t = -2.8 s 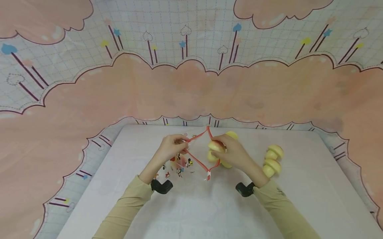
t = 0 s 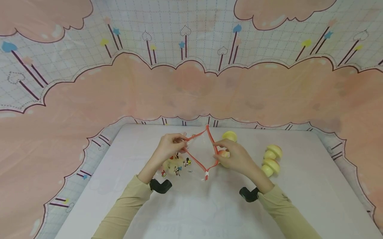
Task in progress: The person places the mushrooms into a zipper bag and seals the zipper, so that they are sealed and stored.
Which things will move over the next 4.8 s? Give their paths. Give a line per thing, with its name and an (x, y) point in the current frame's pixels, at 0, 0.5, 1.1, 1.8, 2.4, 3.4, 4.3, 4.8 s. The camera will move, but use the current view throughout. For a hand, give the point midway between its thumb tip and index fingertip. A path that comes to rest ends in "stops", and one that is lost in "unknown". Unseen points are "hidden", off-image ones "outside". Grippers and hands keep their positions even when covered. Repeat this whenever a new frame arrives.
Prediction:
right hand: (210, 150) (217, 151) (222, 154) (225, 153) (222, 153) (220, 156) (222, 154) (226, 150)

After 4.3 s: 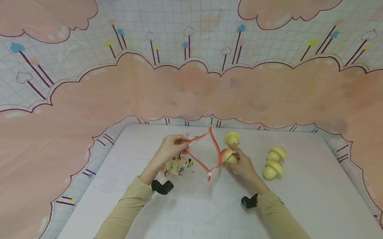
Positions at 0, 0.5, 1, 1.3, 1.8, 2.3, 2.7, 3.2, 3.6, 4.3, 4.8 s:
yellow toy mushroom: (229, 157) (231, 153) (233, 151) (234, 149) (231, 146) (226, 145) (220, 146) (214, 150) (211, 155) (197, 161) (193, 163)
right hand: (225, 155) (228, 151) (230, 148) (231, 147) (228, 144) (223, 144) (216, 145) (211, 148) (207, 153) (207, 156) (208, 157)

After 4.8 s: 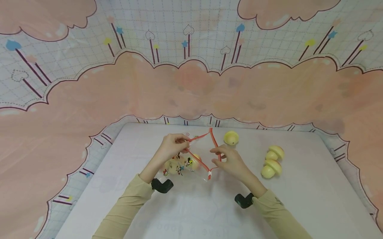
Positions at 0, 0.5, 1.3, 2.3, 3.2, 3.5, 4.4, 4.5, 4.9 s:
right hand: (207, 156) (212, 155) (232, 158) (263, 161) (269, 161) stops

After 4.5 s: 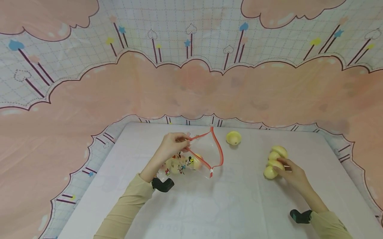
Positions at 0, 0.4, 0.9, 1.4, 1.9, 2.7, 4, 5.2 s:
yellow toy mushroom: (273, 170) (273, 170) (273, 169) (272, 166) (266, 162) (252, 157) (219, 152) (206, 157)
right hand: (272, 163) (272, 163) (272, 161) (270, 159) (264, 156) (248, 151) (214, 147) (210, 156)

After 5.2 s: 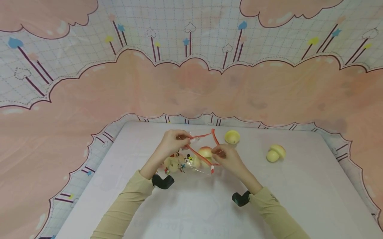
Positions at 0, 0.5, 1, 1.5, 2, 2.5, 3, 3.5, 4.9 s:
yellow toy mushroom: (191, 162) (189, 162) (187, 167) stops
right hand: (208, 155) (205, 155) (201, 154) (206, 156) (217, 156) (230, 156) (240, 155) (250, 151) (270, 142)

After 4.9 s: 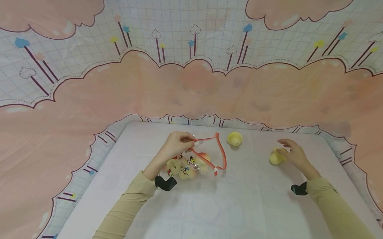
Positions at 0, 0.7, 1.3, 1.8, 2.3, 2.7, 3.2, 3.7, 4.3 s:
yellow toy mushroom: (278, 157) (278, 156) (278, 157) (278, 157) (277, 158) (274, 156) (270, 156) (262, 156) (252, 156)
right hand: (273, 144) (275, 147) (274, 149) (275, 150) (273, 150) (270, 148) (266, 149) (257, 149) (247, 149)

